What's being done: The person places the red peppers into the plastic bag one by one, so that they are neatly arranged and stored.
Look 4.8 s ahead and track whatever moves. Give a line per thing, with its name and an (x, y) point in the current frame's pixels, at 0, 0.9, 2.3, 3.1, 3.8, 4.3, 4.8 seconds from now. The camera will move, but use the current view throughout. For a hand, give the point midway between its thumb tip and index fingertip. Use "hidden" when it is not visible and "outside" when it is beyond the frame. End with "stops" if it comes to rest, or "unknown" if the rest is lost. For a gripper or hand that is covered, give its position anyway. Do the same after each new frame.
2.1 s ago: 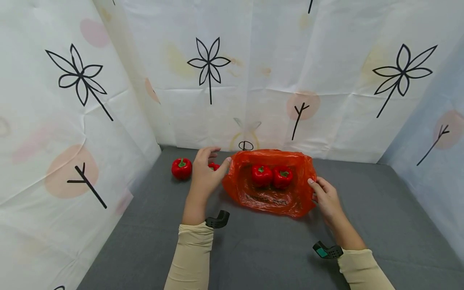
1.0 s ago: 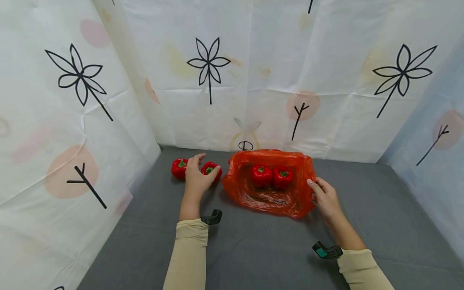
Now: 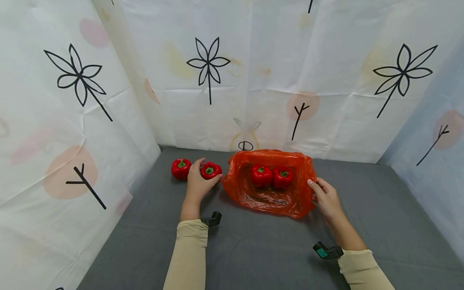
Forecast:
red bell pepper: (211, 172) (211, 172) (206, 166) (221, 169) (240, 176) (257, 184) (268, 187)
left hand: (211, 167) (211, 171) (207, 166) (223, 169) (243, 177) (260, 185) (271, 189)

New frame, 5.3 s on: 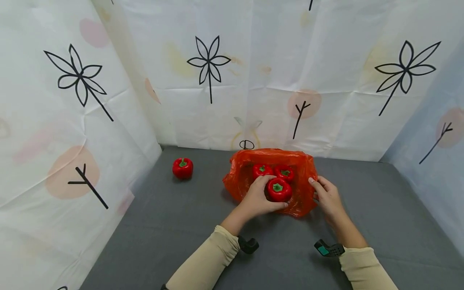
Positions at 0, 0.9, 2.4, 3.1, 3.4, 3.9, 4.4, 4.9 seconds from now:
red bell pepper: (279, 190) (285, 194) (286, 198) stops
left hand: (282, 192) (288, 196) (286, 200) (234, 165) (202, 156) (184, 160) (182, 165) (183, 166)

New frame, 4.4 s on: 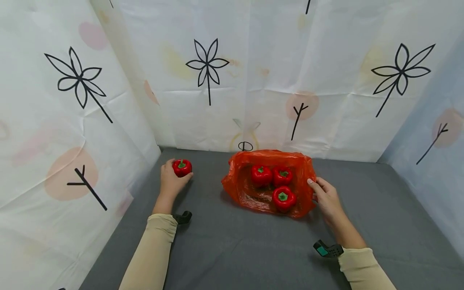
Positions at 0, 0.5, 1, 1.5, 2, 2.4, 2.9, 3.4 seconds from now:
red bell pepper: (182, 168) (183, 170) (197, 164) (224, 170) (253, 184) (258, 192) stops
left hand: (180, 166) (181, 168) (197, 163) (227, 169) (255, 184) (261, 193) stops

